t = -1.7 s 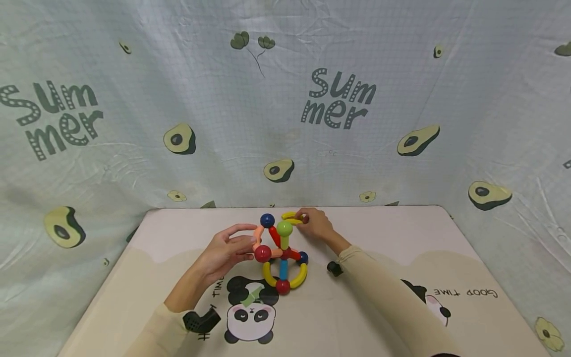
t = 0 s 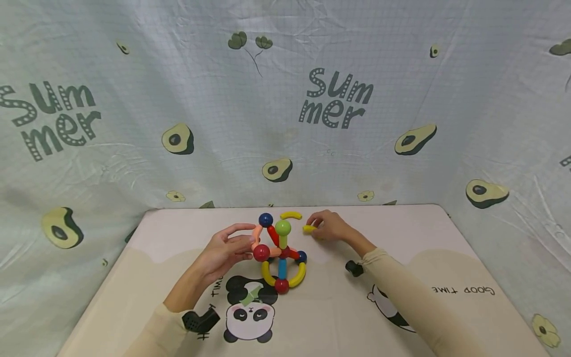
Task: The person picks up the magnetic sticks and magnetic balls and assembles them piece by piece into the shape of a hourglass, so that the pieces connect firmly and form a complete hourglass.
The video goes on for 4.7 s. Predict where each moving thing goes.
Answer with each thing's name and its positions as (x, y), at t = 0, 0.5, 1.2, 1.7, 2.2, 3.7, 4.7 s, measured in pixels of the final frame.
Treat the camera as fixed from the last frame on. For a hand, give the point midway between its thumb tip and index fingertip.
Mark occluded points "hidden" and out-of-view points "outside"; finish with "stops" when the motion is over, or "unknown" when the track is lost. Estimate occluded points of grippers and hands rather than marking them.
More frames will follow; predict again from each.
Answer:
yellow curved magnetic stick: (311, 229) (316, 222) (299, 211) (289, 204) (288, 205) (288, 218) (289, 217)
green magnetic ball on a green stick: (283, 230) (283, 230) (283, 230) (283, 230) (285, 231) (297, 236) (299, 233)
right hand: (306, 231) (310, 222) (290, 208) (281, 202) (280, 205) (282, 215) (282, 214)

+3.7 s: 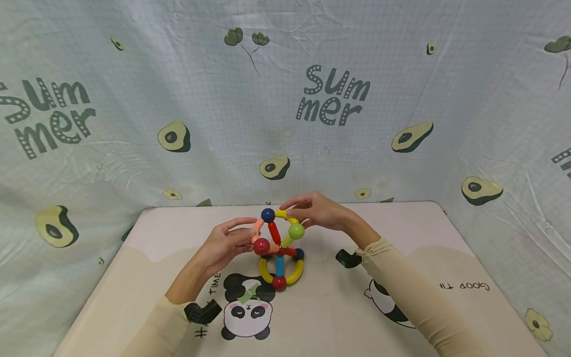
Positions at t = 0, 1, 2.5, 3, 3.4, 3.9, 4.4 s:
right hand: (280, 212) (279, 212) (286, 206) (288, 210) (287, 213) (294, 218) (308, 224)

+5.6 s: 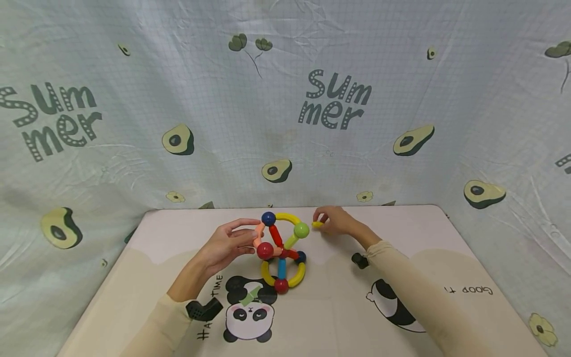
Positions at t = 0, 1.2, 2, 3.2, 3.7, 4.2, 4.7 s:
yellow curved magnetic stick: (319, 224) (325, 242) (317, 254) (306, 250) (294, 255) (292, 252) (294, 249)
right hand: (313, 226) (318, 238) (311, 250) (304, 245) (296, 246) (292, 245) (295, 242)

